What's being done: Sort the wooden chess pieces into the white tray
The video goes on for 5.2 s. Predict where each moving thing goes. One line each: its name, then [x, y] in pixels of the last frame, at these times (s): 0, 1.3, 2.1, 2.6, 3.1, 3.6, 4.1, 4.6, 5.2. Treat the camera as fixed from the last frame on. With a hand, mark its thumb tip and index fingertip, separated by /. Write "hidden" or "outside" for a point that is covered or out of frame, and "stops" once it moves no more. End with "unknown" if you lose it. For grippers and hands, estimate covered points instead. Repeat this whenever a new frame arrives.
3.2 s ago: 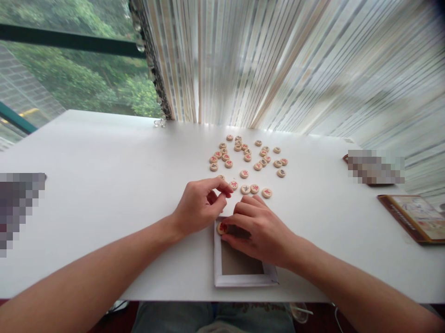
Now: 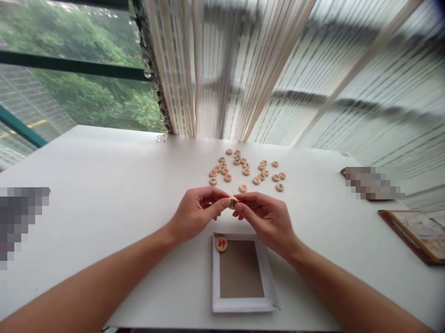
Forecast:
left hand: [233, 202]/[233, 202] [235, 202]/[238, 195] [239, 209]/[243, 198] [237, 211]/[245, 198] [234, 209]/[243, 199] [234, 213]/[246, 200] [236, 208]/[238, 197] [233, 204]/[233, 195] [234, 205]/[236, 193]

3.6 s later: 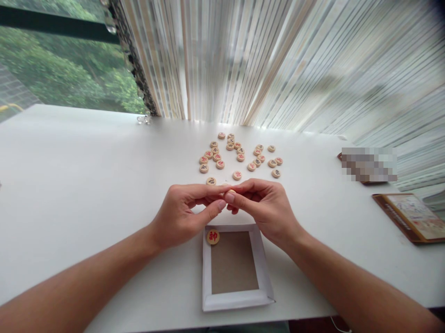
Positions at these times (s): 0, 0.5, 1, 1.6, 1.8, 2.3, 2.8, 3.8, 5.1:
left hand: [226, 205]/[238, 189] [228, 199]/[229, 186] [224, 195]/[224, 184] [225, 195]/[228, 182] [227, 196]/[229, 187] [229, 206]/[232, 185] [231, 210]/[237, 193] [229, 207]/[233, 193] [217, 200]/[226, 202]
right hand: [224, 203]/[230, 196] [224, 198]/[224, 187] [223, 201]/[227, 184] [222, 202]/[223, 184] [222, 200]/[224, 189] [223, 198]/[224, 201] [221, 199]/[230, 210] [220, 205]/[229, 209] [223, 209]/[220, 196]

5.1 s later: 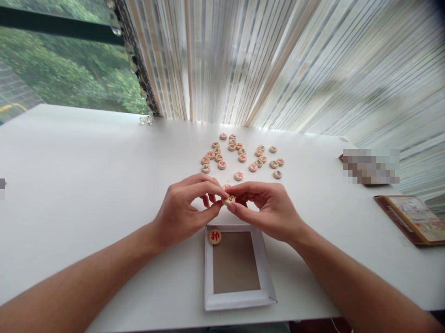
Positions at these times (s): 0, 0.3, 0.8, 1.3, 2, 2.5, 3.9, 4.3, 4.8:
wooden chess piece with black 将 character: [229, 200] [227, 208] [217, 238] [216, 238] [217, 238] [216, 237] stops
left hand: [220, 200]/[228, 202] [207, 188]/[217, 184] [205, 187]/[215, 183] [206, 187]/[216, 183] [206, 187]/[217, 184] [205, 187]/[216, 185] [189, 111]/[194, 108] [196, 111]/[203, 117] [198, 145]/[195, 157]
right hand: [225, 209]/[222, 196] [226, 217]/[224, 206] [219, 244]/[215, 236] [218, 245]/[214, 238] [221, 243]/[214, 239] [221, 244]/[213, 239] [250, 173]/[244, 175] [262, 165]/[254, 170] [299, 139]/[287, 147]

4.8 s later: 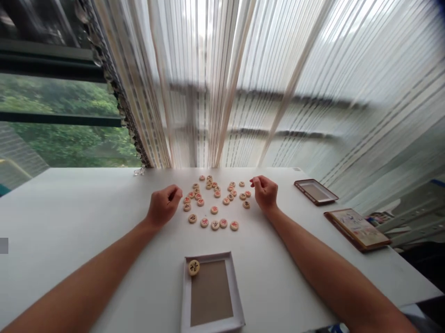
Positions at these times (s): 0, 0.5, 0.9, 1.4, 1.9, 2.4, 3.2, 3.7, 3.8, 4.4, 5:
wooden chess piece with red character: [230, 188] [230, 188] [230, 188] [230, 188] [230, 188] [230, 188] [230, 187] [217, 210] [216, 214] stops
left hand: [181, 191]/[179, 200] [185, 194]/[180, 203] [186, 194]/[182, 203] [186, 195]/[182, 204] [187, 195]/[182, 204] [186, 195]/[182, 205] [188, 196]/[185, 204] [210, 208]/[212, 208] [213, 212]/[215, 211] [218, 219]/[218, 216] [219, 220]/[219, 216]
right hand: [256, 178]/[250, 183] [250, 181]/[251, 194] [250, 181]/[250, 193] [250, 180]/[250, 193] [249, 180]/[248, 192] [246, 182]/[247, 188] [228, 185]/[233, 189] [213, 218]/[217, 209] [212, 221]/[216, 211] [216, 216]/[216, 211] [215, 219]/[217, 213]

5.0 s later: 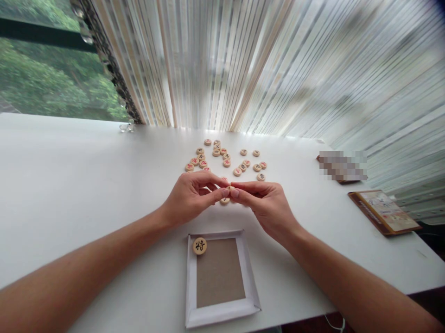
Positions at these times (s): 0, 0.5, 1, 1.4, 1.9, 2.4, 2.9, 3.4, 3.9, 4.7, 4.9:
left hand: [233, 193]/[232, 189] [233, 190]/[233, 181] [235, 198]/[236, 187] [233, 202]/[237, 192] [232, 198]/[234, 187] [231, 200]/[238, 191] [231, 198]/[230, 188] [232, 196]/[228, 185] [229, 196]/[228, 182] [224, 199]/[230, 198] [224, 200]/[230, 199]
right hand: [229, 192]/[229, 184] [231, 189]/[227, 181] [227, 196]/[227, 186] [227, 196]/[229, 197] [228, 194]/[223, 188] [226, 195]/[226, 193] [229, 196]/[225, 189] [229, 198]/[230, 184] [230, 197]/[230, 187] [227, 201]/[226, 193] [228, 199]/[226, 191]

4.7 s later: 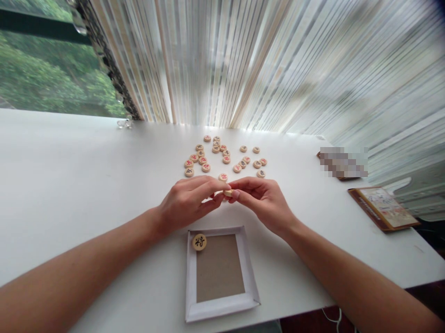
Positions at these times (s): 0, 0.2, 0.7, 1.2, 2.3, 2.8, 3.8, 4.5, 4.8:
left hand: [224, 195]/[230, 195] [224, 196]/[230, 195] [224, 196]/[229, 197] [229, 193]/[231, 185] [232, 201]/[235, 193] [237, 203]/[235, 192] [235, 201]/[239, 193] [233, 200]/[236, 188] [232, 196]/[232, 190]
right hand: [227, 197]/[226, 190] [228, 195]/[226, 187] [230, 196]/[225, 195] [230, 192]/[228, 182] [223, 206]/[228, 200] [229, 196]/[230, 201] [230, 191]/[235, 203] [233, 190]/[235, 200] [231, 193]/[228, 196]

